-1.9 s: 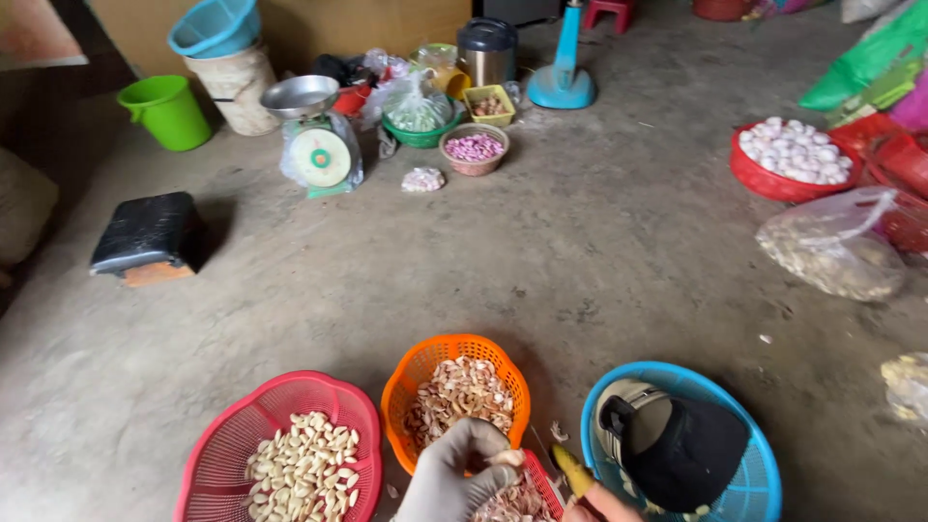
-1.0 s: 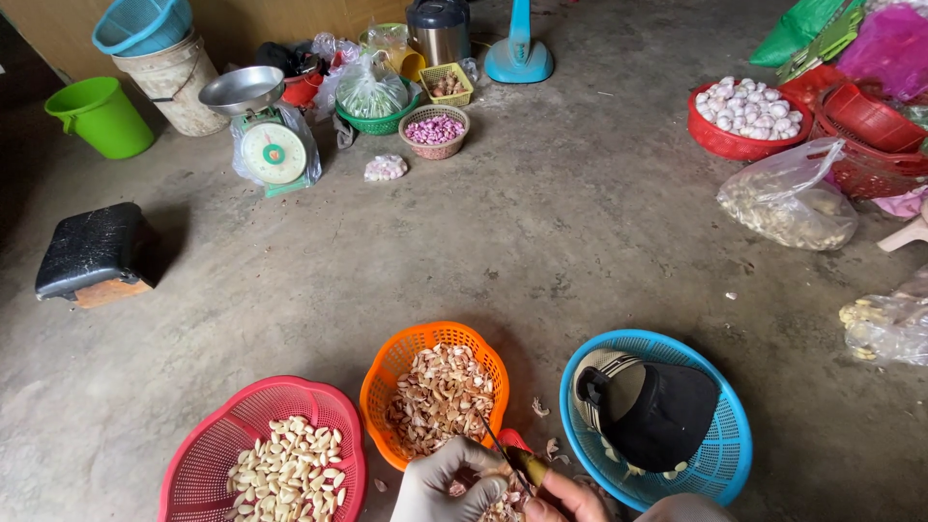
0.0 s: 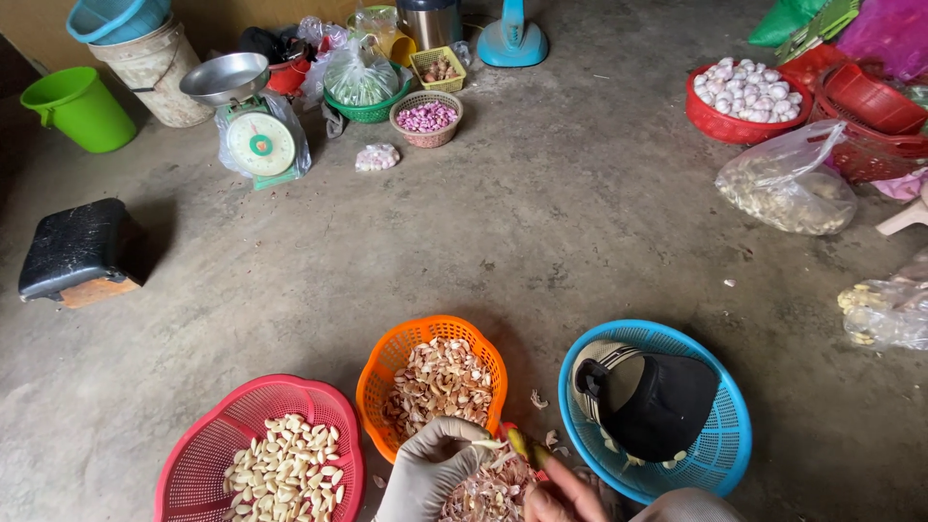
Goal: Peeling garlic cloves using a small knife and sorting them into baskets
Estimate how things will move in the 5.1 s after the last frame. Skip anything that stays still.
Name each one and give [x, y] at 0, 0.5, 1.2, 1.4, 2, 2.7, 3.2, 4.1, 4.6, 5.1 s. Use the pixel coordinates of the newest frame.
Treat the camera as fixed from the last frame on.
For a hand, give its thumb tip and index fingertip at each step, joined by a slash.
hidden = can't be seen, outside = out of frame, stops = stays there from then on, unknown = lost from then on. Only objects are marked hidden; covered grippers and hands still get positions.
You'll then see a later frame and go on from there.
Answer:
small knife with green handle: [536, 471] [534, 478] [535, 469] [544, 470] [521, 485] [543, 486] [522, 493] [534, 481] [527, 501] outside
garlic clove: [492, 444] [501, 460] [493, 450] [490, 450] [499, 466] [502, 460] [501, 464] [510, 472] hidden hidden
left hand: [484, 456]/[480, 443] [494, 468]/[495, 460] [492, 468]/[500, 432] [489, 467]/[489, 450] [504, 479]/[492, 466] [502, 478]/[508, 450] [502, 478]/[496, 440] [513, 485]/[482, 398] [333, 447]/[349, 428] [422, 402]/[413, 403]
right hand: [542, 506]/[542, 455] [544, 511]/[544, 475] [554, 506]/[547, 470] [545, 505]/[562, 457] [526, 514]/[521, 476] [551, 519]/[549, 489] [527, 518]/[523, 466] [545, 519]/[544, 479] unknown

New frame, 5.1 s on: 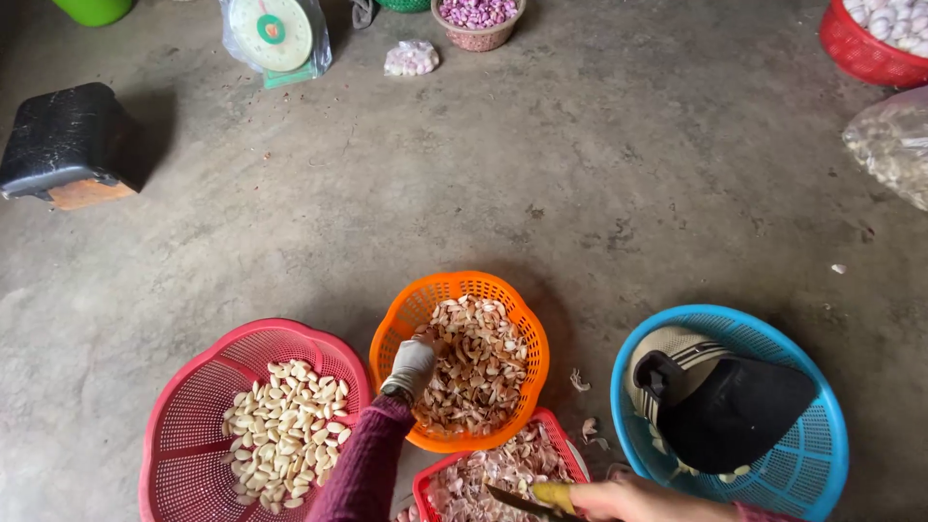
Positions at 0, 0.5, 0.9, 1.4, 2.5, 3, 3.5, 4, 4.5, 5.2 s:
small knife with green handle: [544, 510] [545, 442] [541, 444] [523, 451] [556, 474] [530, 443] [554, 454] [522, 454] [531, 451] [574, 438]
garlic clove: hidden hidden [467, 415] [490, 433] [496, 434] [482, 427] [482, 432] [483, 434] [507, 437] hidden
left hand: [442, 344]/[432, 342] [435, 376]/[445, 366] [470, 419]/[465, 403] [492, 446]/[485, 429] [494, 447]/[488, 433] [484, 440]/[487, 418] [476, 436]/[488, 423] [494, 442]/[499, 429] [505, 447]/[501, 448] [508, 386]/[517, 376]
right hand: [583, 521]/[541, 495] [540, 436]/[528, 414] [531, 436]/[513, 415] [516, 455]/[495, 422] [536, 448]/[515, 401] [539, 446]/[517, 446] [544, 438]/[525, 412] [520, 467]/[504, 427] [533, 467]/[519, 433] [581, 455]/[562, 405]

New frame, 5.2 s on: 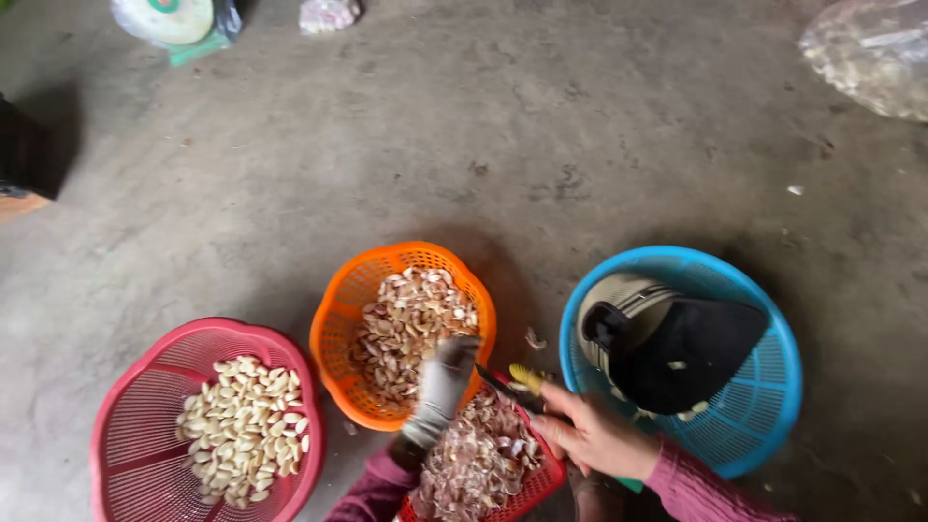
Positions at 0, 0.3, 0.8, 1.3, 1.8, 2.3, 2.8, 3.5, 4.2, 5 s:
small knife with green handle: [532, 407] [497, 434] [482, 398] [462, 421] [470, 417] [478, 424] [494, 436] [480, 420] [492, 427] [500, 431]
garlic clove: hidden hidden [406, 358] [422, 408] [431, 409] [435, 406] [433, 401] [440, 410] [441, 401] [448, 401]
left hand: [470, 356]/[478, 345] [372, 325]/[375, 325] [403, 373]/[403, 359] [428, 422]/[427, 414] [431, 417]/[428, 405] [437, 411]/[434, 398] [430, 410]/[432, 400] [437, 417]/[433, 401] [439, 408]/[439, 401] [441, 412]/[444, 398]
right hand: [540, 424]/[517, 375] [508, 451]/[483, 426] [482, 415]/[468, 378] [461, 436]/[440, 398] [471, 431]/[453, 400] [468, 425]/[443, 407] [477, 425]/[452, 390] [481, 421]/[459, 421] [476, 429]/[455, 396] [485, 425]/[466, 395]

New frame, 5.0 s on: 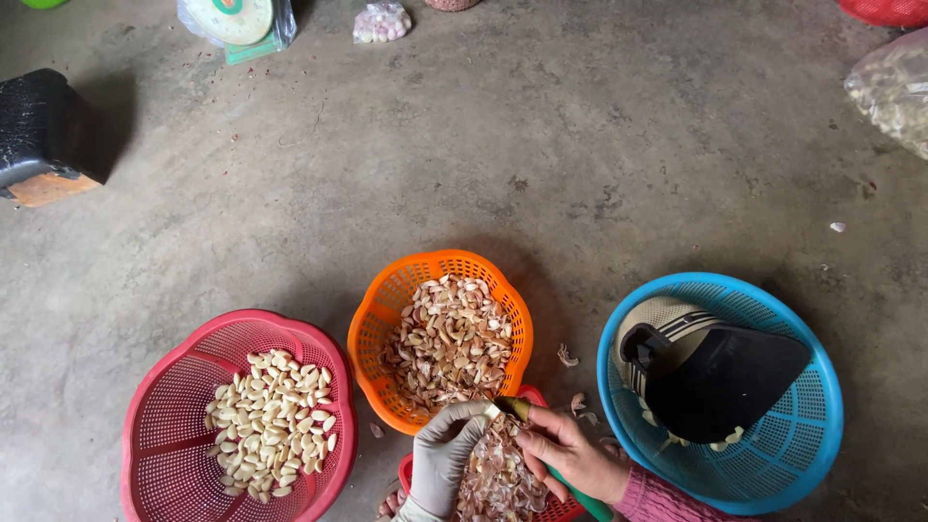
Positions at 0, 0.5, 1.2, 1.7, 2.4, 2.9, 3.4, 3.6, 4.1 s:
small knife with green handle: [539, 449] [529, 443] [535, 465] [543, 447] [551, 441] [543, 439] [525, 421] [510, 413] [501, 424]
left hand: [484, 422]/[488, 409] [490, 434]/[488, 411] [364, 373]/[369, 358] [408, 320]/[413, 312] [355, 346]/[357, 341] [408, 332]/[410, 333] [409, 350]/[410, 334] [460, 398]/[459, 390] [470, 415]/[464, 413]
right hand: [525, 441]/[506, 408] [526, 445]/[497, 435] [526, 464]/[501, 442] [538, 446]/[520, 428] [548, 441]/[535, 421] [536, 433]/[521, 413] [523, 425]/[509, 395] [507, 424]/[494, 381] [500, 437]/[483, 400]

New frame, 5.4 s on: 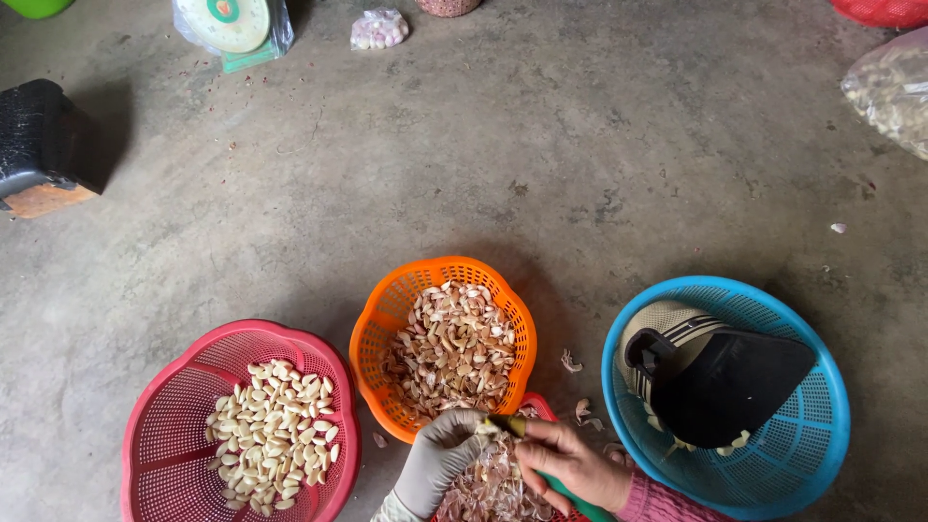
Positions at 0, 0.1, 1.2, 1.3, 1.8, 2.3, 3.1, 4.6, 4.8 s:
small knife with green handle: [531, 454] [553, 441] [521, 453] [521, 453] [517, 453] [521, 454] [543, 435] [523, 443] [515, 436]
left hand: [486, 441]/[491, 422] [484, 440]/[489, 425] [492, 446]/[487, 431] [493, 445]/[488, 432] [495, 450]/[484, 430] [492, 452]/[482, 442] [337, 436]/[343, 405] [473, 427]/[472, 414] [475, 429]/[474, 420]
right hand: [522, 448]/[494, 428] [535, 425]/[509, 399] [520, 462]/[494, 429] [520, 465]/[493, 435] [520, 469]/[496, 434] [523, 465]/[500, 430] [533, 443]/[517, 407] [519, 450]/[502, 410] [514, 449]/[497, 409]

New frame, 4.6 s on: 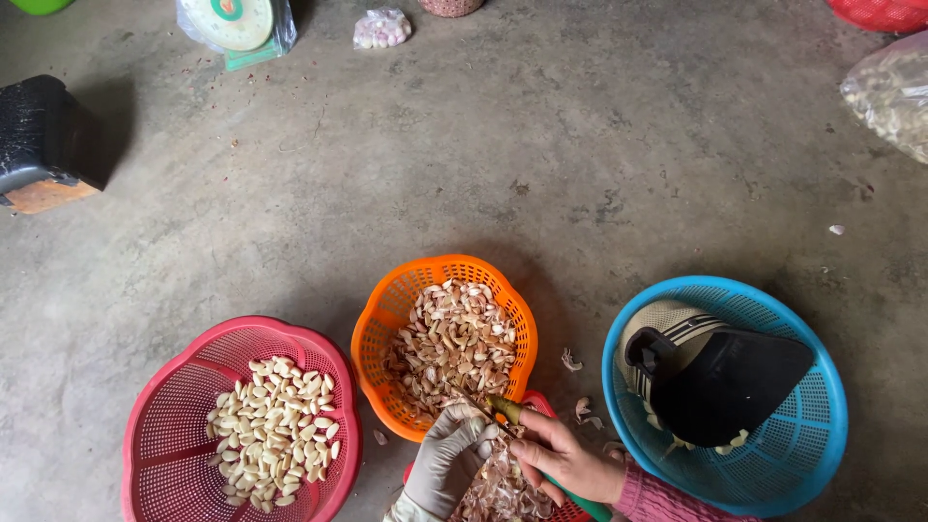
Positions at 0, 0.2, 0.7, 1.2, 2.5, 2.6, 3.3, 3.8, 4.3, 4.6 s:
small knife with green handle: [523, 442] [516, 435] [521, 438] [549, 452] [560, 440] [563, 444] [542, 423] [549, 421] [538, 450] [532, 455]
left hand: [474, 426]/[473, 414] [476, 428]/[475, 419] [482, 433]/[486, 419] [491, 438]/[496, 412] [485, 433]/[488, 419] [483, 431]/[485, 413] [420, 432]/[427, 411] [449, 342]/[452, 349] [475, 426]/[482, 417] [476, 434]/[477, 433]
right hand: [520, 449]/[502, 409] [515, 448]/[498, 409] [518, 450]/[498, 414] [532, 433]/[509, 405] [544, 412]/[519, 401] [540, 421]/[527, 386] [533, 432]/[518, 400] [547, 435]/[533, 409] [522, 437]/[496, 409] [519, 447]/[492, 422]

